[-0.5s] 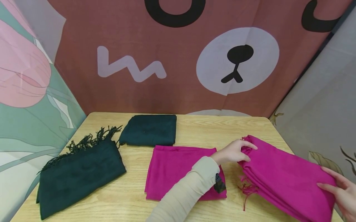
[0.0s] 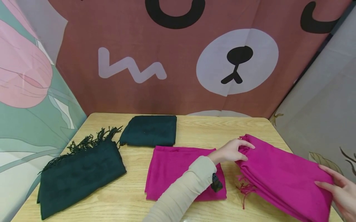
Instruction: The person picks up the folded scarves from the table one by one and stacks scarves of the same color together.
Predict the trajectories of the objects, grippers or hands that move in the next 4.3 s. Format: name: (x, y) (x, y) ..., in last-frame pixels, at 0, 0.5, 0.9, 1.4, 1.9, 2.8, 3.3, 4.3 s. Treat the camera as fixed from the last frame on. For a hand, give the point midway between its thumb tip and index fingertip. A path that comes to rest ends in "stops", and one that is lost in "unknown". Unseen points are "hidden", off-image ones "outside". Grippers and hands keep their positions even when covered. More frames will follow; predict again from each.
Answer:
folded magenta fringed scarf: (284, 176) (283, 176) (280, 174) (276, 172) (273, 171) (266, 166) (260, 164) (250, 160)
left hand: (254, 155) (253, 154) (250, 153) (245, 153) (243, 152) (237, 149) (231, 148) (220, 146)
right hand: (319, 171) (317, 166) (315, 165) (308, 163) (304, 159) (296, 153) (289, 150) (280, 145)

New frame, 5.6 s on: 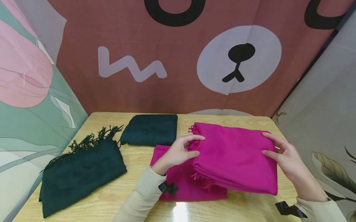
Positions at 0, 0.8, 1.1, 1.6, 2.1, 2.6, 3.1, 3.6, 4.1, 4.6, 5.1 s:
folded magenta fringed scarf: (235, 156) (223, 155) (219, 155) (215, 155) (208, 154) (202, 156) (196, 158) (191, 161) (190, 165) (188, 167) (189, 168)
left hand: (204, 146) (192, 148) (188, 148) (183, 149) (177, 149) (171, 151) (165, 153) (163, 156) (163, 160) (162, 164) (160, 165)
right hand: (262, 141) (250, 140) (247, 139) (242, 137) (235, 136) (229, 139) (222, 140) (216, 143) (214, 147) (212, 151) (212, 154)

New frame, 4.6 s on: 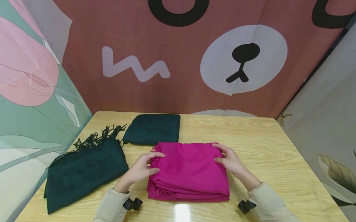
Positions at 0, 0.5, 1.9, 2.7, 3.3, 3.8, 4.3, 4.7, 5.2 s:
folded magenta fringed scarf: (190, 168) (191, 168) (191, 169) (191, 169) (193, 168) (197, 168) (200, 167) (203, 167) (205, 167)
folded magenta scarf: (189, 199) (189, 199) (189, 199) (190, 199) (193, 198) (196, 198) (199, 198) (202, 197) (204, 197)
left hand: (164, 164) (161, 165) (161, 162) (163, 162) (166, 162) (170, 161) (172, 160) (175, 160) (178, 160)
right hand: (215, 152) (215, 155) (218, 164) (218, 164) (221, 163) (224, 163) (227, 163) (229, 163) (231, 163)

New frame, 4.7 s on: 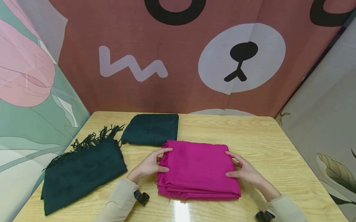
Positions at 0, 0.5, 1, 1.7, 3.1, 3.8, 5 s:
folded magenta fringed scarf: (201, 166) (203, 166) (206, 166) (210, 166) (216, 163) (217, 160) (216, 153)
folded magenta scarf: (200, 197) (202, 197) (205, 196) (210, 196) (215, 191) (216, 188) (216, 180)
left hand: (173, 160) (176, 160) (179, 158) (184, 158) (189, 154) (191, 150) (192, 145)
right hand: (227, 163) (230, 162) (232, 161) (237, 161) (242, 158) (242, 155) (242, 149)

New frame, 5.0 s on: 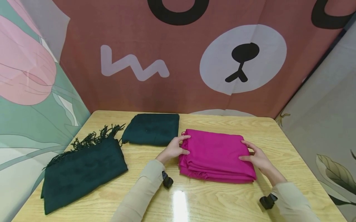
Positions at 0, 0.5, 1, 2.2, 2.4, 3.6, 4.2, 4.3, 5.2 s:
folded magenta fringed scarf: (217, 154) (217, 151) (217, 147) (217, 141) (217, 140) (217, 139) (217, 139) (217, 139) (216, 135)
folded magenta scarf: (217, 180) (217, 176) (217, 172) (217, 164) (217, 163) (218, 161) (217, 160) (217, 160) (217, 157)
left hand: (192, 145) (192, 142) (193, 140) (193, 134) (193, 133) (196, 138) (196, 139) (196, 139) (195, 134)
right hand: (242, 149) (242, 146) (241, 143) (241, 137) (241, 136) (240, 138) (240, 143) (239, 143) (238, 139)

